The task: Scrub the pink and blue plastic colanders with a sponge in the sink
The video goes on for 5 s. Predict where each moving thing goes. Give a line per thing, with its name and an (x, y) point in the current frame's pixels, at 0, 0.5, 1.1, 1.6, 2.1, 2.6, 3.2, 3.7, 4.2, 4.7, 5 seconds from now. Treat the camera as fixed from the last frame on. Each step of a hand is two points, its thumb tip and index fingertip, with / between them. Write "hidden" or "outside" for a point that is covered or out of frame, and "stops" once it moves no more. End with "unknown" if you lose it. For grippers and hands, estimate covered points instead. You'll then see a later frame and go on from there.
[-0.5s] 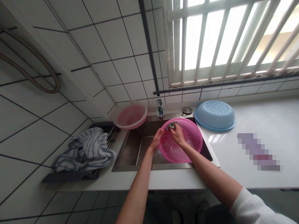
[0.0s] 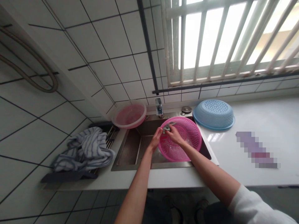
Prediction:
gray-green sponge: (167, 128) (166, 129) (160, 140) (165, 131) (166, 129) (161, 137) (167, 129) (166, 130) (164, 133) (166, 131) (165, 131)
right hand: (165, 132)/(164, 132) (165, 133)/(164, 133) (161, 140)/(160, 139) (164, 135)/(163, 135) (164, 134)/(163, 134) (162, 137)/(161, 137) (164, 133)/(164, 133) (164, 132)/(164, 133) (162, 135)/(162, 136) (163, 133)/(164, 134) (163, 133)/(164, 134)

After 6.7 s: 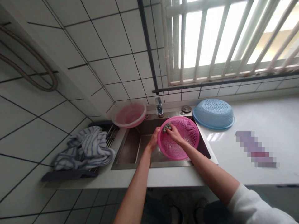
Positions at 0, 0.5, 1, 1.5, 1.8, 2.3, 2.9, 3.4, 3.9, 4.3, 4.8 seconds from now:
gray-green sponge: (167, 127) (165, 129) (167, 127) (161, 138) (166, 130) (164, 131) (166, 128) (169, 125) (166, 128) (167, 127) (163, 133)
right hand: (166, 128)/(165, 128) (163, 132)/(162, 132) (164, 131)/(164, 131) (162, 140)/(162, 139) (164, 135)/(163, 135) (163, 133)/(163, 133) (165, 130)/(165, 130) (166, 127)/(167, 128) (163, 132)/(163, 132) (164, 131)/(163, 131) (162, 135)/(162, 135)

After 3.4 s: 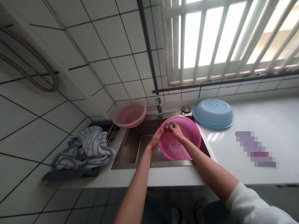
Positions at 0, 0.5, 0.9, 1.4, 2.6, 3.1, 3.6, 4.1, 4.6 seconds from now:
gray-green sponge: (169, 125) (166, 128) (167, 127) (163, 133) (167, 127) (163, 132) (161, 138) (160, 136) (164, 133)
right hand: (166, 127)/(167, 128) (163, 132)/(163, 132) (163, 131)/(163, 131) (162, 135)/(161, 135) (164, 130)/(164, 131) (162, 132)/(163, 132) (160, 140)/(160, 139) (161, 137)/(160, 137) (163, 135)/(161, 134)

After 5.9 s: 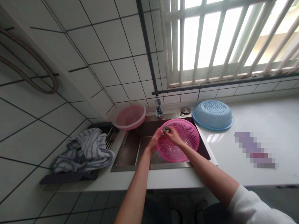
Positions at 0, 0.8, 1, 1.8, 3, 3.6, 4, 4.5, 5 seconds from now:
gray-green sponge: (166, 130) (168, 129) (162, 140) (162, 137) (166, 130) (165, 131) (167, 129) (166, 130) (162, 136)
right hand: (163, 134)/(163, 134) (165, 132)/(165, 132) (162, 141)/(161, 141) (162, 139)/(161, 138) (163, 134)/(163, 134) (163, 134)/(163, 134) (163, 133)/(164, 134) (163, 134)/(163, 134) (161, 137)/(160, 136)

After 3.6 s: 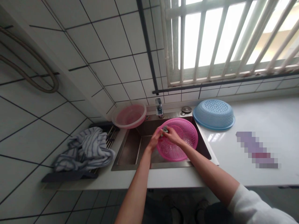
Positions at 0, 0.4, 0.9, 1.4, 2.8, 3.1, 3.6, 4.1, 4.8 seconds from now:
gray-green sponge: (164, 131) (167, 128) (166, 129) (162, 135) (163, 136) (161, 144) (161, 136) (166, 129) (162, 134)
right hand: (163, 133)/(163, 133) (163, 132)/(164, 133) (162, 133)/(163, 133) (161, 136)/(160, 135) (162, 137)/(161, 136) (162, 142)/(161, 141) (163, 136)/(163, 137) (166, 130)/(166, 131) (162, 136)/(162, 135)

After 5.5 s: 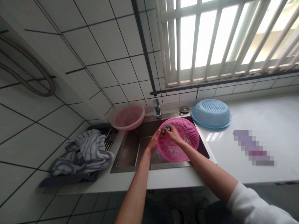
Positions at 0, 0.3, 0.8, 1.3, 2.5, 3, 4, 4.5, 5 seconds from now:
gray-green sponge: (166, 129) (162, 133) (166, 129) (167, 128) (168, 127) (164, 130) (163, 134) (166, 128) (168, 126)

